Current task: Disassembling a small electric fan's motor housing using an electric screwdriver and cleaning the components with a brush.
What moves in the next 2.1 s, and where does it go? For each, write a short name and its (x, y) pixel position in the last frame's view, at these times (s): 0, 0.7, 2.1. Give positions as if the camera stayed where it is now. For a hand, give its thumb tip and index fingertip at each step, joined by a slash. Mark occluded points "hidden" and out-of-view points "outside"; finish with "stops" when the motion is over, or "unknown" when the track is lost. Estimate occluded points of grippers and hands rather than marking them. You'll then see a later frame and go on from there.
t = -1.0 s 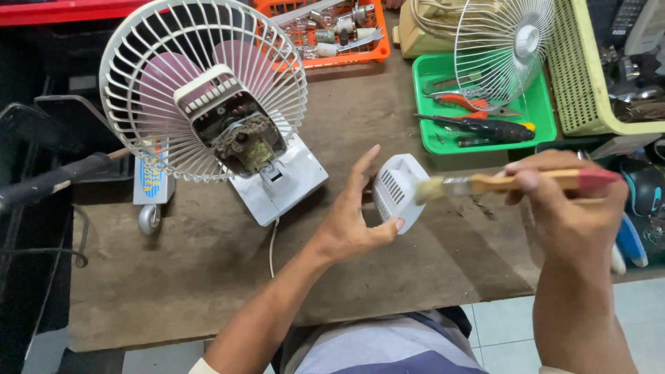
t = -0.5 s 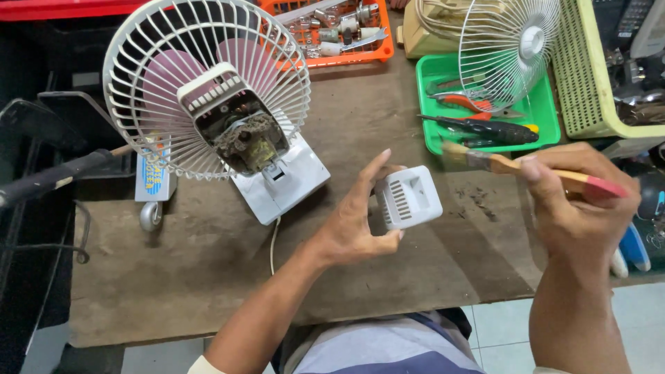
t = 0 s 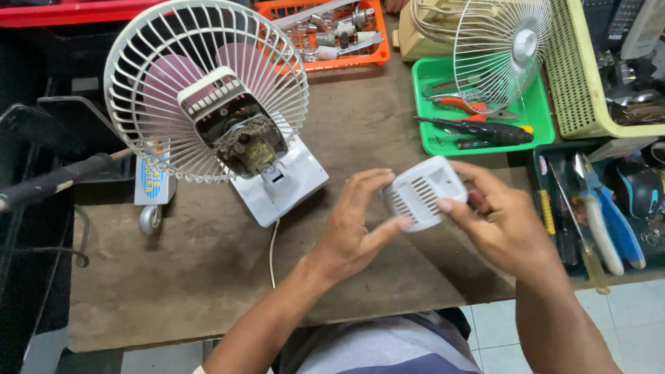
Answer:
white vented motor cover: (425, 193) (374, 215) (307, 245)
paintbrush with red-tipped wooden handle: (475, 198) (484, 211) (451, 212)
left hand: (407, 222)/(391, 179) (367, 231)/(362, 199) (299, 255)/(291, 221)
right hand: (442, 205)/(442, 168) (485, 192)/(465, 148) (443, 217)/(451, 212)

